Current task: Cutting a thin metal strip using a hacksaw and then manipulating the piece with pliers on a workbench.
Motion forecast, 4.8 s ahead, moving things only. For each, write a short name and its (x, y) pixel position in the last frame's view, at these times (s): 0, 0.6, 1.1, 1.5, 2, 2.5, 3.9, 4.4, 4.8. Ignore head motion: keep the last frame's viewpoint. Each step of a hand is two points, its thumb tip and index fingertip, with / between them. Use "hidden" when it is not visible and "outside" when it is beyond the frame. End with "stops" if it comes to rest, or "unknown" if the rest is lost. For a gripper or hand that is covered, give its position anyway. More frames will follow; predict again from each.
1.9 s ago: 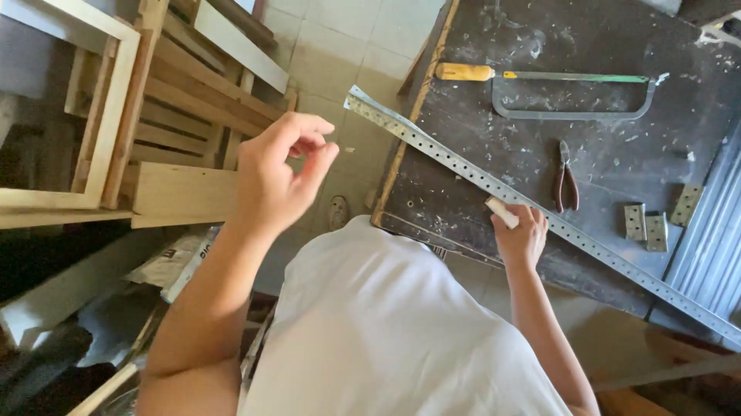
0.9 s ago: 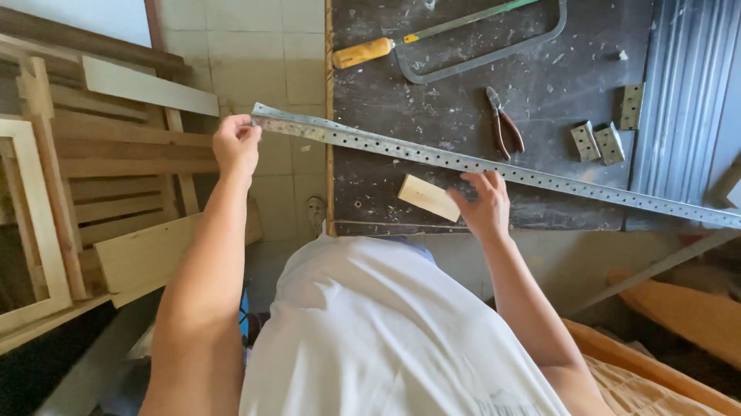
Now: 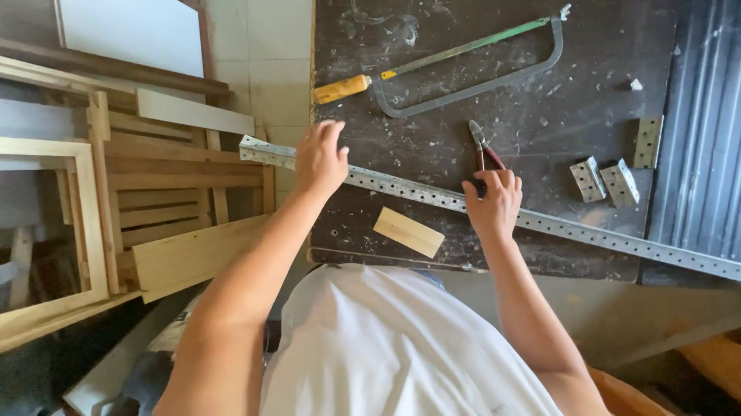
long perforated metal angle strip: (489, 209) (472, 205) (438, 210) (389, 212) (387, 212) (393, 212) (406, 199) stops
hacksaw with yellow wooden handle: (457, 72) (448, 75) (144, 123) (219, 148) (277, 138) (287, 134) (274, 128) (270, 127) (260, 136)
left hand: (345, 148)/(344, 125) (359, 116)/(347, 100) (180, 211)/(175, 204) (207, 258)/(207, 249) (235, 243)/(240, 233) (246, 233)/(249, 226) (261, 219)/(250, 226) (256, 222)/(246, 228) (245, 230)/(236, 233)
right hand: (464, 186)/(478, 177) (452, 213)/(460, 192) (382, 208)/(395, 182) (290, 189)/(289, 152) (286, 178)/(295, 154) (288, 178)/(295, 155) (274, 167)/(287, 158) stops

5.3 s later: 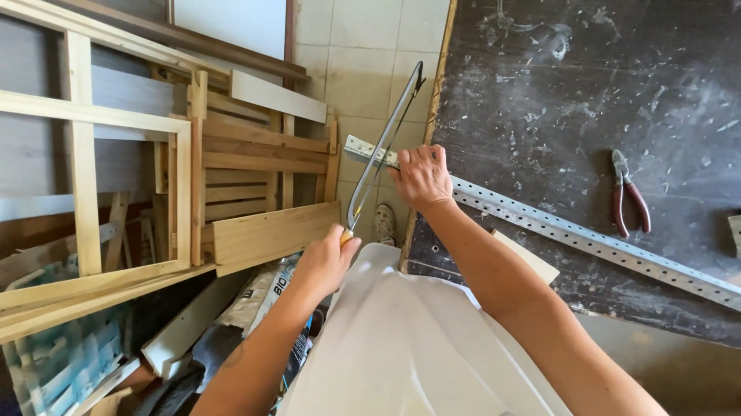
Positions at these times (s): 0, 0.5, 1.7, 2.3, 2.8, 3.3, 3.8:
long perforated metal angle strip: (553, 228) (551, 226) (595, 225) (487, 190) stops
hacksaw with yellow wooden handle: (383, 146) (387, 140) (389, 150) (391, 144) (398, 124) (391, 141) (389, 142)
left hand: (357, 241)/(344, 243) (369, 221)/(358, 233) (364, 244)/(348, 248) (369, 243)/(350, 243) (376, 216)/(358, 217) (368, 238)/(347, 243) (367, 238)/(349, 248)

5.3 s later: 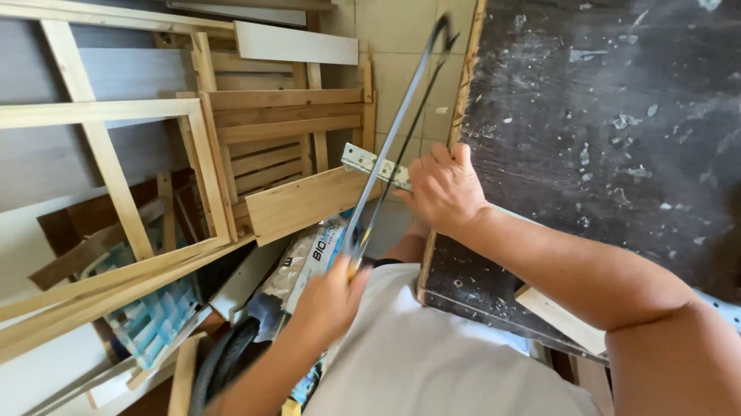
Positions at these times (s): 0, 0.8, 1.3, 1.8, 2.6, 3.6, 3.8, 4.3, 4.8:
hacksaw with yellow wooden handle: (401, 141) (401, 139) (410, 119) (411, 123) (408, 131) (401, 140) (405, 132) (386, 171) (402, 134)
left hand: (367, 272)/(349, 284) (361, 279)/(346, 282) (373, 256)/(354, 248) (379, 250)/(360, 240) (377, 249)/(360, 248) (373, 266)/(356, 267) (375, 259)/(357, 251) (348, 310)/(333, 306) (360, 264)/(340, 270)

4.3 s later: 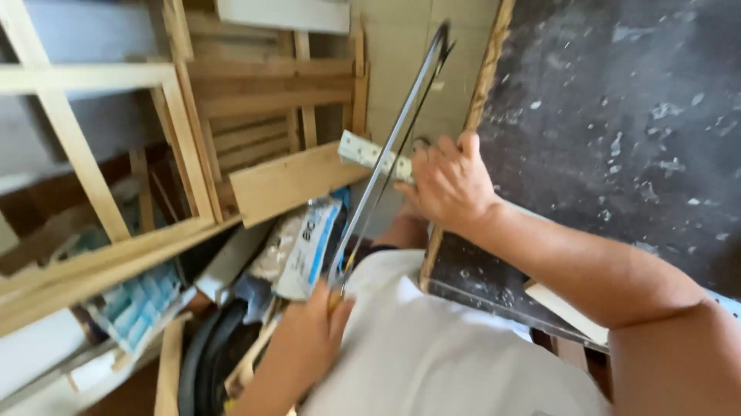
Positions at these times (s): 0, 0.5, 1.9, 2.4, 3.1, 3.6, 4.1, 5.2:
long perforated metal angle strip: (535, 215) (534, 216) (536, 211) outside (635, 311) (637, 290) (626, 275) (636, 295)
hacksaw with yellow wooden handle: (391, 156) (413, 116) (402, 143) (403, 146) (388, 148) (369, 168) (383, 154) (396, 147)
left hand: (350, 304)/(333, 300) (364, 257)/(341, 263) (369, 275)/(346, 268) (372, 274)/(353, 266) (368, 264)/(356, 253) (340, 281)/(329, 269) (346, 276)/(333, 264) (372, 261)/(356, 255)
right hand: (396, 187)/(426, 168) (398, 188)/(427, 175) (398, 175)/(430, 167) (404, 203)/(423, 160) (409, 177)/(429, 152) (430, 174)/(435, 164) (423, 172)/(426, 162) (412, 187)/(444, 168)

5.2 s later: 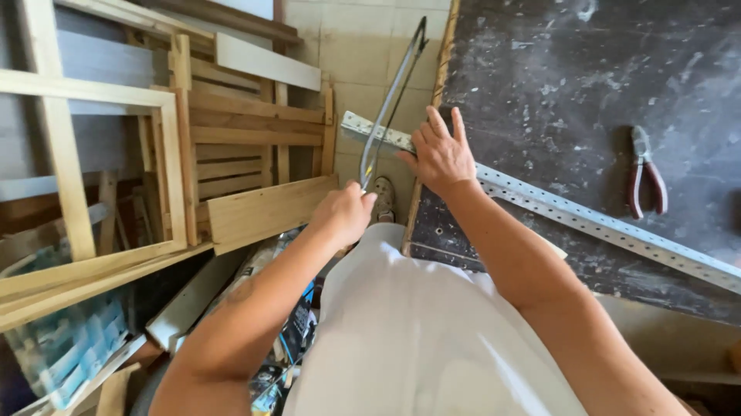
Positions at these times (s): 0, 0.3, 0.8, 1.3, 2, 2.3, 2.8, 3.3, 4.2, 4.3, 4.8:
long perforated metal angle strip: (562, 211) (560, 213) (573, 224) (556, 210) (569, 202) (570, 200) (603, 204) (588, 198) (573, 195) stops
hacksaw with yellow wooden handle: (391, 106) (392, 103) (357, 108) (338, 129) (354, 137) (373, 141) (398, 126) (413, 103) (397, 109) (396, 109) (388, 114)
left hand: (374, 197)/(358, 203) (378, 198)/(362, 208) (347, 226)/(337, 230) (334, 232)/(333, 243) (348, 247)/(332, 253) (363, 246)/(349, 250) (376, 244)/(360, 237) (389, 229)/(367, 217) (375, 229)/(359, 216) (375, 229)/(358, 215) (367, 227)/(348, 220)
right hand: (397, 156)/(420, 140) (399, 153)/(419, 137) (413, 166)/(415, 127) (421, 148)/(421, 133) (448, 141)/(433, 123) (452, 140)/(435, 121) (460, 135)/(461, 126) (446, 132)/(446, 128) (435, 134)/(435, 125) (433, 132)/(432, 124) (432, 127)/(431, 122)

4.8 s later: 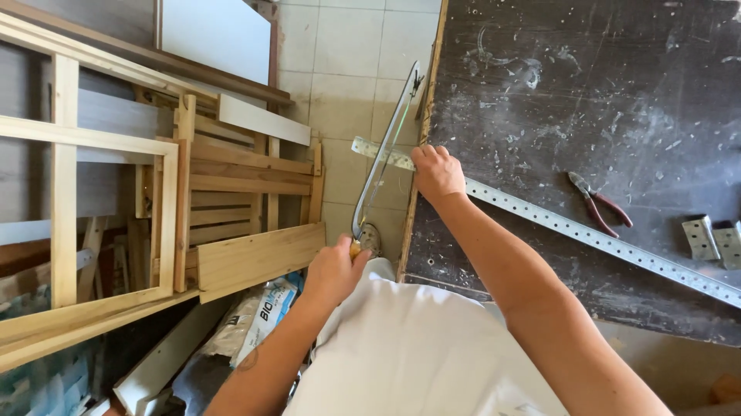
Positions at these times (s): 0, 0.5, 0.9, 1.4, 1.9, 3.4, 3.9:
long perforated metal angle strip: (546, 218) (548, 219) (530, 208) (538, 213) (592, 232) (563, 224) (555, 218)
hacksaw with yellow wooden handle: (386, 155) (387, 159) (400, 139) (398, 139) (392, 136) (401, 128) (395, 136)
left hand: (370, 255)/(350, 250) (368, 262)/(348, 258) (381, 225)/(369, 227) (381, 220)/(371, 228) (381, 215)/(368, 213) (382, 213)/(371, 215) (376, 227)/(363, 227)
right hand: (421, 168)/(420, 164) (420, 166)/(418, 162) (431, 163)/(424, 162) (429, 167)/(419, 160) (427, 155)/(425, 146) (421, 162)/(418, 160) (422, 160)/(418, 160)

